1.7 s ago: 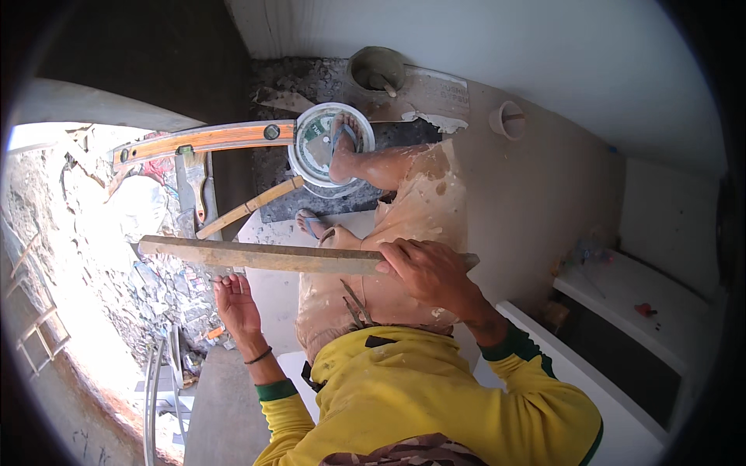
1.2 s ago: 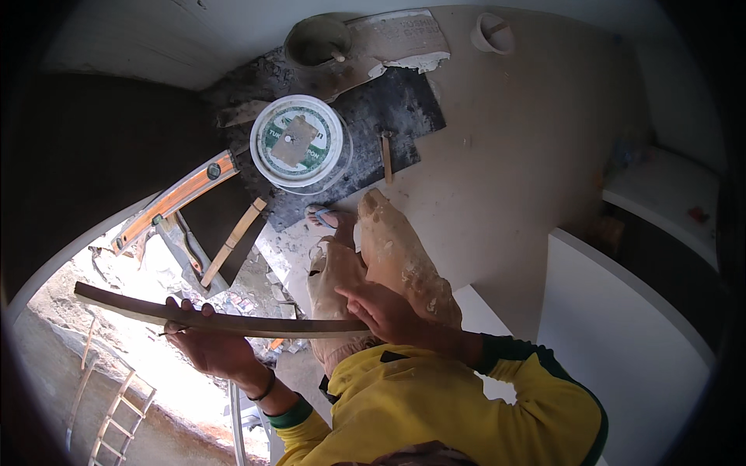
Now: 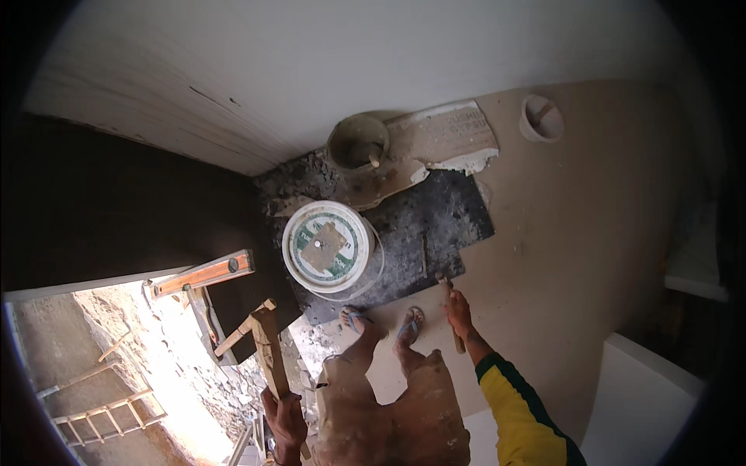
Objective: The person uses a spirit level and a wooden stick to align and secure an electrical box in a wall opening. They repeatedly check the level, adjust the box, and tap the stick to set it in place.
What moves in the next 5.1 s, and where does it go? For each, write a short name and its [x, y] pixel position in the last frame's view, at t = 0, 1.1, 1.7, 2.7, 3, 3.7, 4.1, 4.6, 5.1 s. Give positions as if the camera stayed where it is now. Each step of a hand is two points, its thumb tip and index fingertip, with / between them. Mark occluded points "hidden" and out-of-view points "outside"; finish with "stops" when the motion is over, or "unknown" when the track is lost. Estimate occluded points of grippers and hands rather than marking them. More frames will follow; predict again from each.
long wooden stick: [275, 373] [106, 99] hidden hidden hidden hidden hidden hidden hidden
wooden-handled ball-peen hammer: [452, 312] hidden hidden hidden hidden hidden hidden hidden [64, 390]
left hand: [294, 401]/[294, 398] [105, 130]/[117, 131] unknown
right hand: [451, 292]/[447, 295] [113, 414]/[141, 401] unknown

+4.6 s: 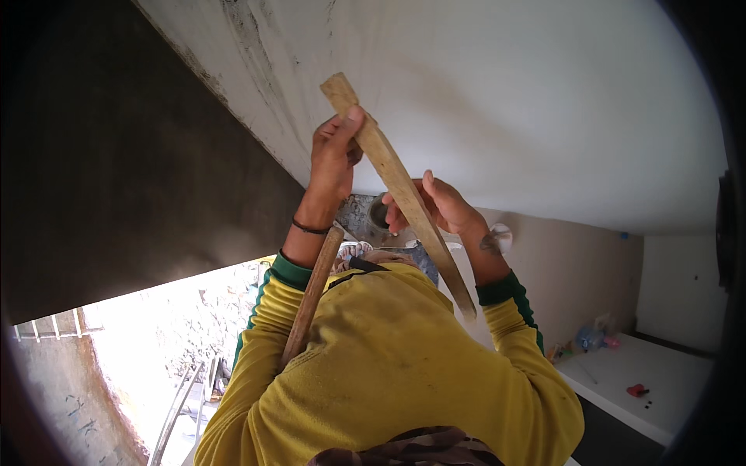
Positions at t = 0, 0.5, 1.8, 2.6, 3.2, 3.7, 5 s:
long wooden stick: [404, 192] [346, 183] [400, 164] hidden hidden hidden hidden
wooden-handled ball-peen hammer: [308, 305] [296, 332] [337, 272] [624, 83] hidden hidden hidden
left hand: [353, 109]/[368, 124] [291, 182]/[302, 181] [342, 178]/[336, 164] unknown
right hand: [426, 169]/[387, 199] [435, 232]/[430, 206] [332, 289]/[313, 284] [578, 43]/[600, 15] unknown

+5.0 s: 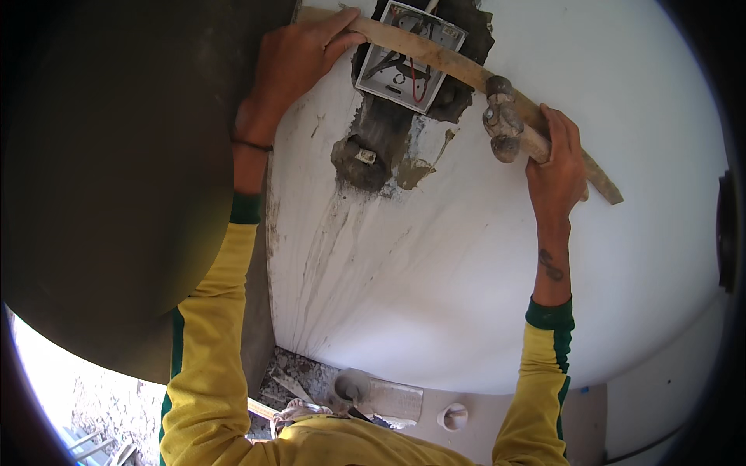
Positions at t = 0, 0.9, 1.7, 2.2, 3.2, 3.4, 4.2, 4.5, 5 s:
wooden-handled ball-peen hammer: [530, 140] [481, 127] [456, 133] [454, 139] [458, 132] stops
small metal nail: hidden hidden hidden hidden [333, 64] [320, 19] hidden hidden [321, 21]
left hand: [359, 42]/[356, 10] [364, 32]/[353, 8] [332, 304]/[339, 300] [340, 413]/[352, 406] [317, 61]/[323, 58] [310, 7]/[317, 7] [314, 23]/[312, 21] [297, 28]/[310, 31] [306, 9]/[307, 2]
right hand: [543, 147]/[544, 107] [495, 112]/[488, 75] [491, 126]/[470, 73] [495, 134]/[473, 78] [490, 125]/[474, 75] stops

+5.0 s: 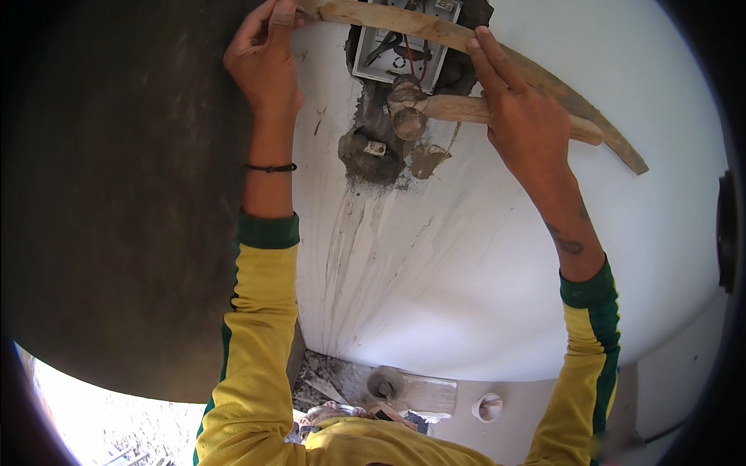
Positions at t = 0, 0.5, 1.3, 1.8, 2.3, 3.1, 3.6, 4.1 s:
long wooden stick: [480, 44] [482, 45] [484, 47] [470, 39] [437, 29] [467, 44] [488, 53] [480, 47]
wooden-handled ball-peen hammer: [474, 111] [476, 112] [478, 121] [460, 69] outside [538, 88] [548, 112] [547, 110]
small metal nail: [305, 13] hidden hidden hidden outside outside hidden hidden
left hand: [286, 3]/outside [301, 1]/[296, 1] outside/[312, 3] outside/[316, 3] outside outside/[315, 4] [316, 8]/[307, 2] [479, 63]/[464, 34]
right hand: [503, 98]/[476, 48] [505, 98]/[476, 46] [492, 100]/[476, 46] [446, 63]/[433, 56] [391, 2]/outside [518, 108]/[538, 90] [537, 137]/[557, 129] [534, 133]/[554, 126]

